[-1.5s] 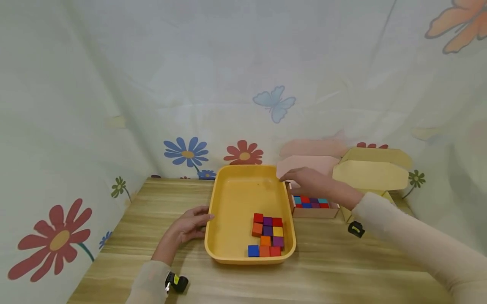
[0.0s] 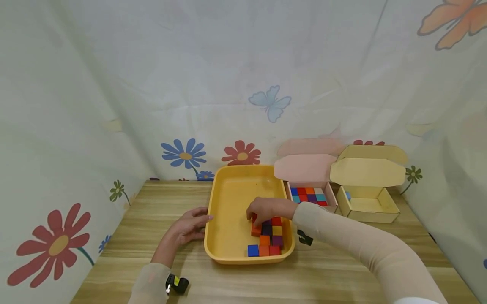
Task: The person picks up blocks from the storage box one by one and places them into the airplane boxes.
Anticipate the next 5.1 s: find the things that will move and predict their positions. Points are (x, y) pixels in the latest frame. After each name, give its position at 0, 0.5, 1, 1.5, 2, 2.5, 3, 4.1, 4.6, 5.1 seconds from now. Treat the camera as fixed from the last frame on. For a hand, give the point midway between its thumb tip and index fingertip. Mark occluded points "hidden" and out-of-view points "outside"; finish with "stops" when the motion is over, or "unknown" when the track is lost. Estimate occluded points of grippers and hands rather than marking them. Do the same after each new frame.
red wooden block: (254, 218) (253, 216) (257, 206) (273, 199) (296, 192) (329, 187) (358, 190) (352, 198) stops
right hand: (246, 222) (245, 219) (249, 210) (265, 199) (290, 193) (321, 187) (347, 187) (342, 197) unknown

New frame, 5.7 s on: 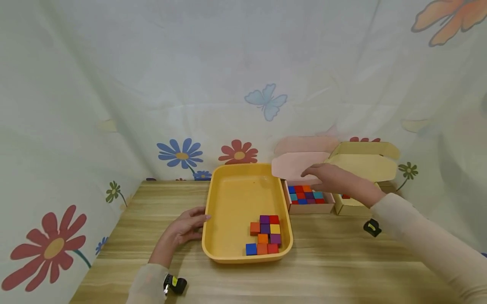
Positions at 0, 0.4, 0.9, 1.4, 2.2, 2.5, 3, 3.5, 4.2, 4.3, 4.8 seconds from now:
orange wooden block: (255, 228) (255, 228) (255, 228) (255, 230) (255, 230) (257, 227) (269, 211) (294, 197) (339, 182) (344, 181) (358, 184)
right hand: (300, 182) (272, 197) (246, 222) (252, 229) (252, 228) (251, 225) (263, 212) (287, 199) (332, 185) (337, 183) (351, 184)

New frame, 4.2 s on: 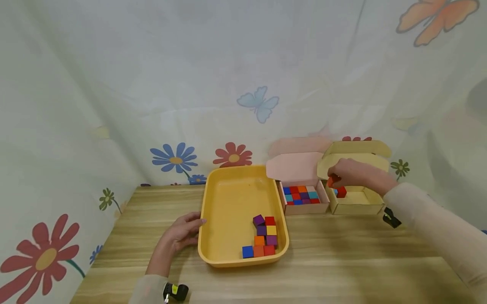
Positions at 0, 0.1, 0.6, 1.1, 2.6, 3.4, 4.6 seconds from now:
orange wooden block: (333, 181) (338, 180) (352, 182) (351, 192) stops
right hand: (326, 184) (331, 182) (345, 182) (343, 192) (341, 190) (285, 188) (252, 222)

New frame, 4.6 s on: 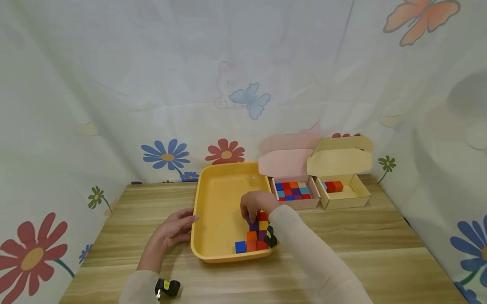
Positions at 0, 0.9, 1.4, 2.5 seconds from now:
purple wooden block: (252, 218) (248, 211) (252, 204) (301, 188)
right hand: (244, 219) (240, 210) (244, 205) (287, 188)

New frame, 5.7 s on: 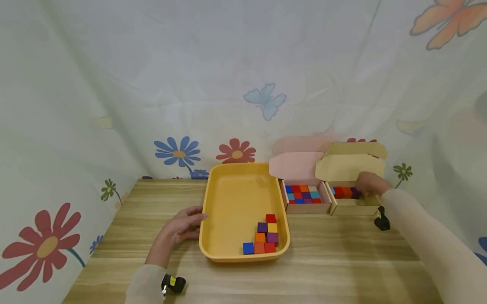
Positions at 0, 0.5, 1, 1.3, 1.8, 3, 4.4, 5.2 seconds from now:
blue wooden block: (248, 248) (248, 248) (248, 248) (248, 248) (248, 248) (245, 240) (299, 191) (345, 190)

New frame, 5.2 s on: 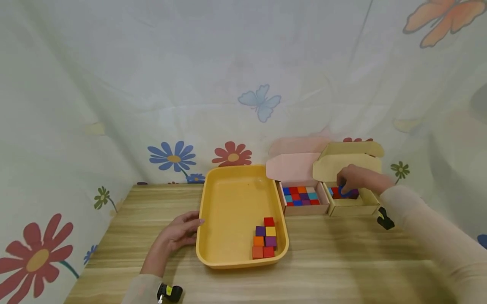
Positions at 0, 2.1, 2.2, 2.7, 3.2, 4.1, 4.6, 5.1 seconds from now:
blue wooden block: (342, 190) (334, 197) stops

